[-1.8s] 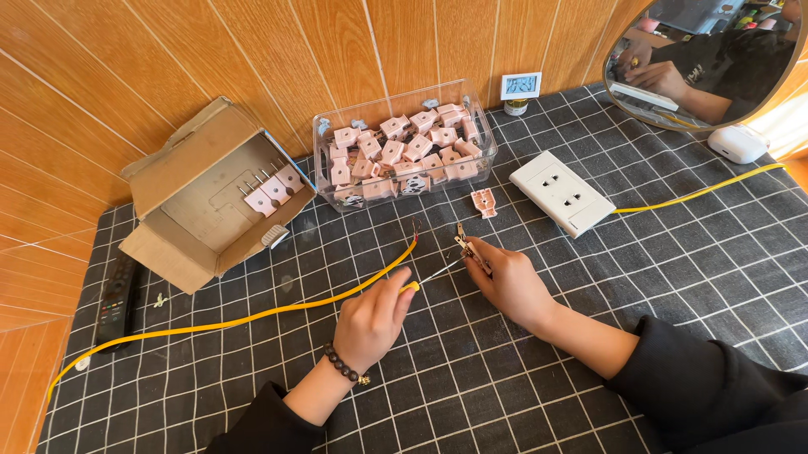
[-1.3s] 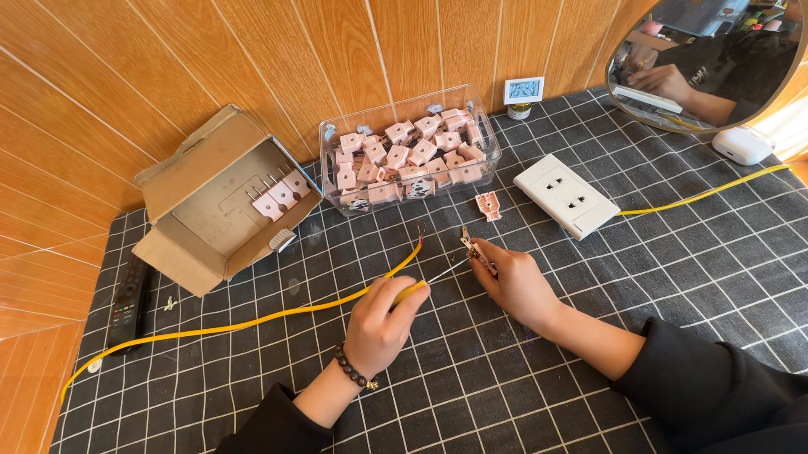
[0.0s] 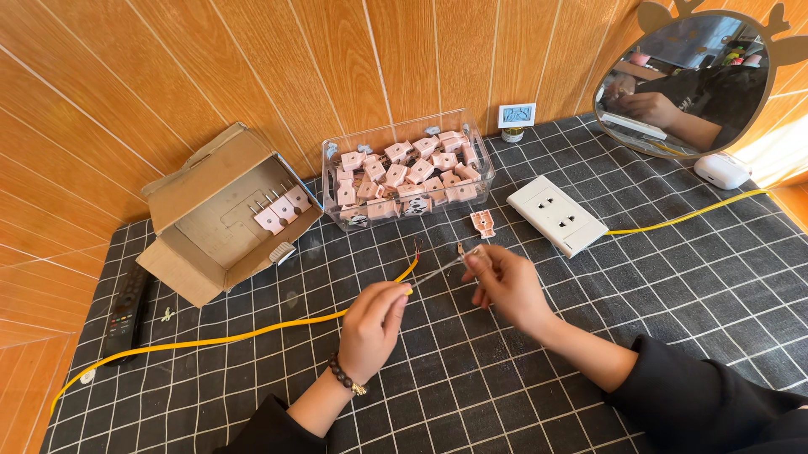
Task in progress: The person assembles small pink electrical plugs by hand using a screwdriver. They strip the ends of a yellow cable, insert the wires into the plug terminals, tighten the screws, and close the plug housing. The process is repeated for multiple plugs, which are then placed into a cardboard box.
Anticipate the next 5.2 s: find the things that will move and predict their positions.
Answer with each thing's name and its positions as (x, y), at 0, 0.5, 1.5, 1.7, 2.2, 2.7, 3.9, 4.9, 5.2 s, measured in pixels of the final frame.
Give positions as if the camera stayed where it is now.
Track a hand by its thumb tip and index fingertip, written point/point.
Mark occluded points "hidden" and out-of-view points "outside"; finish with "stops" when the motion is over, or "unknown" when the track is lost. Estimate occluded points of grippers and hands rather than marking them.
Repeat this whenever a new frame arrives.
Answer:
yellow-handled screwdriver: (412, 288) (404, 286) (397, 291) (397, 292) (408, 298) (400, 313) (397, 314) (415, 293) (416, 296)
pink plug body with metal prongs: (473, 260) (482, 252) (469, 270) (466, 271) (461, 287) (454, 298) (454, 295) (476, 259) (474, 261)
left hand: (404, 300)/(408, 287) (396, 290)/(405, 286) (405, 293)/(408, 270) (407, 293)/(411, 276) (411, 297)/(417, 276) (409, 299)/(420, 292) (407, 304)/(416, 290) (413, 304)/(412, 297) (418, 308)/(413, 297)
right hand: (470, 260)/(467, 270) (484, 237)/(471, 240) (471, 255)/(450, 259) (467, 254)/(448, 262) (459, 274)/(440, 279) (449, 290)/(438, 300) (447, 298)/(439, 291) (468, 263)/(468, 249) (470, 270)/(466, 258)

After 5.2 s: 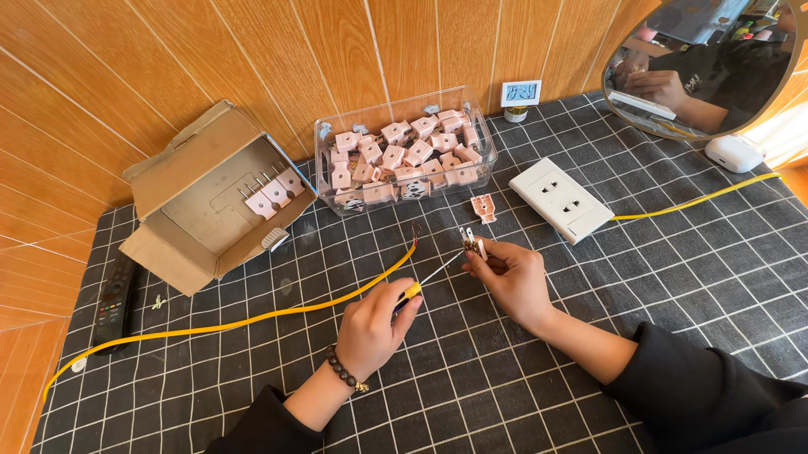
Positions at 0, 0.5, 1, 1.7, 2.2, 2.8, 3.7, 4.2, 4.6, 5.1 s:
yellow-handled screwdriver: (414, 289) (414, 286) (416, 288) (404, 276) stops
pink plug body with metal prongs: (475, 248) (473, 250) (472, 250) (465, 258) (448, 306) (473, 270) (456, 281) (444, 294) (445, 295) (496, 243)
pink plug cover half: (484, 207) (484, 207) (484, 207) (478, 228) (442, 319) (435, 300) (425, 292) (436, 301) (437, 299) (496, 243)
left hand: (417, 298)/(411, 286) (414, 297)/(413, 285) (416, 297)/(416, 284) (401, 295)/(410, 283) (443, 328)/(437, 298) (441, 322)/(431, 302) (428, 312)/(423, 274) (435, 317)/(438, 283) (437, 318)/(441, 284) (412, 292)/(415, 275)
right hand: (470, 257)/(466, 245) (469, 259)/(465, 248) (468, 258)/(465, 248) (470, 267)/(476, 260) (447, 313)/(450, 319) (472, 263)/(454, 266) (452, 279)/(440, 280) (449, 284)/(427, 285) (436, 312)/(428, 290) (493, 239)/(480, 239)

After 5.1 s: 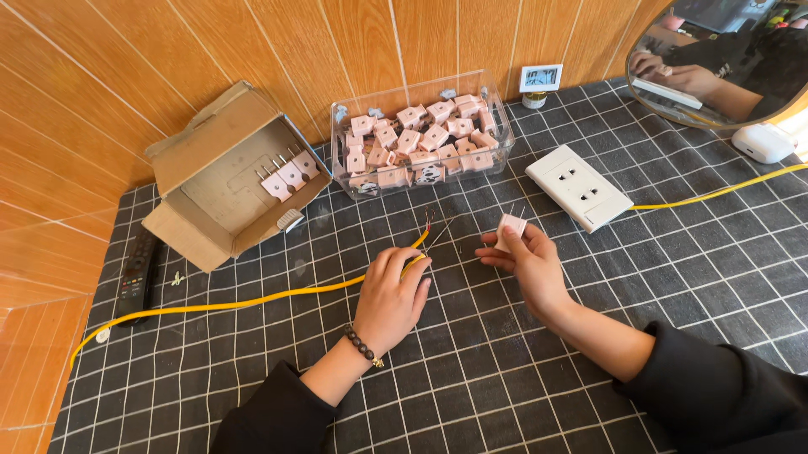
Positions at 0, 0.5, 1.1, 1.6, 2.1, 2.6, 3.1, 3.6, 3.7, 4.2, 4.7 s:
pink plug body with metal prongs: (510, 232) (479, 256) (492, 243) (482, 251) (466, 266) (463, 263) (449, 279) (446, 285) (447, 279) (487, 227) (488, 226)
pink plug cover half: (510, 232) (477, 257) (492, 243) (482, 251) (466, 266) (463, 263) (448, 279) (441, 285) (443, 279) (486, 227) (486, 226)
left hand: (424, 278)/(428, 262) (434, 290)/(441, 269) (443, 299)/(453, 271) (444, 301)/(454, 279) (440, 297)/(448, 294) (443, 298)/(444, 296) (443, 289)/(448, 288) (438, 290)/(433, 265) (435, 285)/(426, 251) (406, 284)/(418, 258) (425, 281)/(431, 263)
right hand: (507, 227)/(494, 228) (481, 247)/(463, 249) (490, 236)/(480, 242) (479, 243)/(471, 248) (457, 270)/(455, 266) (455, 277)/(454, 262) (445, 301)/(441, 285) (444, 304)/(438, 290) (447, 298)/(442, 283) (483, 236)/(481, 225) (483, 236)/(479, 226)

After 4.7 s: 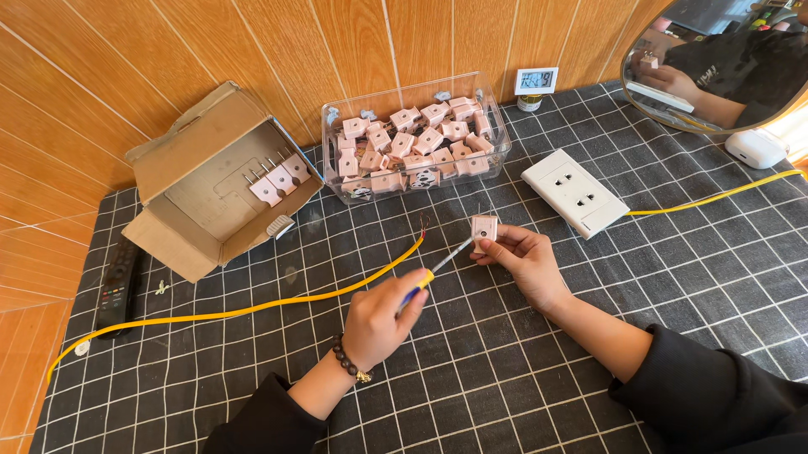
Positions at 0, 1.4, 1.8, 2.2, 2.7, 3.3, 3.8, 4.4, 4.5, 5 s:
pink plug body with metal prongs: (485, 231) (472, 241) (470, 241) (472, 240) stops
pink plug cover half: (484, 231) (469, 242) (468, 242) (468, 242) stops
right hand: (481, 241)/(476, 231) (471, 257)/(474, 241) (469, 258)/(473, 242) (469, 259)/(468, 244) (469, 260)/(469, 245) (470, 259)/(469, 244) (471, 258)/(475, 239) stops

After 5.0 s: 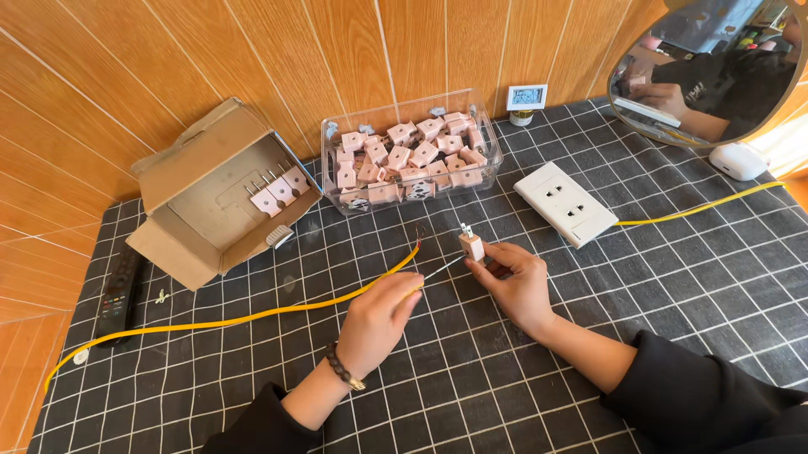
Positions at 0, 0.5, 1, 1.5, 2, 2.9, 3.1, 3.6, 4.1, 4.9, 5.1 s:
yellow-handled screwdriver: (419, 282) (418, 286) (423, 288) (412, 299) (413, 304) (417, 293) (408, 298) (408, 278) (405, 288) (411, 287) (401, 283)
pink plug body with metal prongs: (472, 247) (478, 245) (473, 253) (472, 256) (473, 259) (465, 254) (469, 250) (459, 262) (467, 253) (460, 255) (470, 239)
pink plug cover half: (468, 248) (474, 246) (470, 254) (468, 257) (469, 260) (463, 255) (467, 251) (458, 263) (467, 253) (460, 256) (470, 239)
left hand: (406, 291)/(420, 275) (415, 293)/(418, 280) (413, 302)/(427, 283) (421, 305)/(434, 284) (429, 305)/(441, 285) (416, 303)/(434, 276) (418, 299)/(428, 274) (408, 290)/(420, 268) (411, 291)/(419, 272) (412, 292)/(419, 273) (407, 287)/(409, 265)
right hand: (469, 262)/(477, 243) (473, 262)/(477, 239) (469, 269)/(474, 249) (466, 272)/(470, 248) (471, 271)/(474, 249) (464, 270)/(469, 253) (466, 262)/(465, 251) (458, 274)/(457, 264) (471, 260)/(461, 262) (467, 261)/(458, 255) (484, 243)/(471, 235)

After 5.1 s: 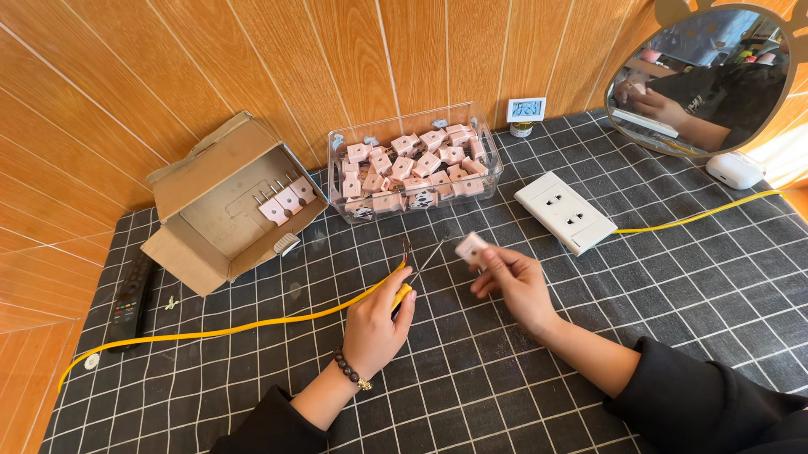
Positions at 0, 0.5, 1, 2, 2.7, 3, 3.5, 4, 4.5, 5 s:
yellow-handled screwdriver: (405, 289) (411, 304) stops
pink plug body with metal prongs: (472, 248) (449, 278) (439, 298) (440, 298) (448, 306) (446, 302) (446, 309) (444, 299) (439, 303) (439, 306)
pink plug cover half: (472, 248) (449, 278) (439, 298) (440, 298) (446, 307) (446, 302) (446, 309) (444, 299) (439, 303) (439, 306)
left hand: (411, 295)/(413, 273) (424, 303)/(415, 271) (427, 313)/(424, 287) (432, 314)/(424, 286) (444, 324)/(439, 290) (430, 312)/(428, 289) (432, 317)/(425, 297) (426, 311)/(431, 300) (420, 310)/(421, 283) (430, 316)/(431, 294)
right hand: (486, 252)/(473, 244) (458, 292)/(454, 263) (453, 305)/(442, 284) (451, 310)/(442, 285) (452, 323)/(450, 290) (452, 321)/(452, 287) (452, 320)/(451, 304) (453, 309)/(447, 282) (448, 313)/(443, 294) (449, 311)/(440, 291)

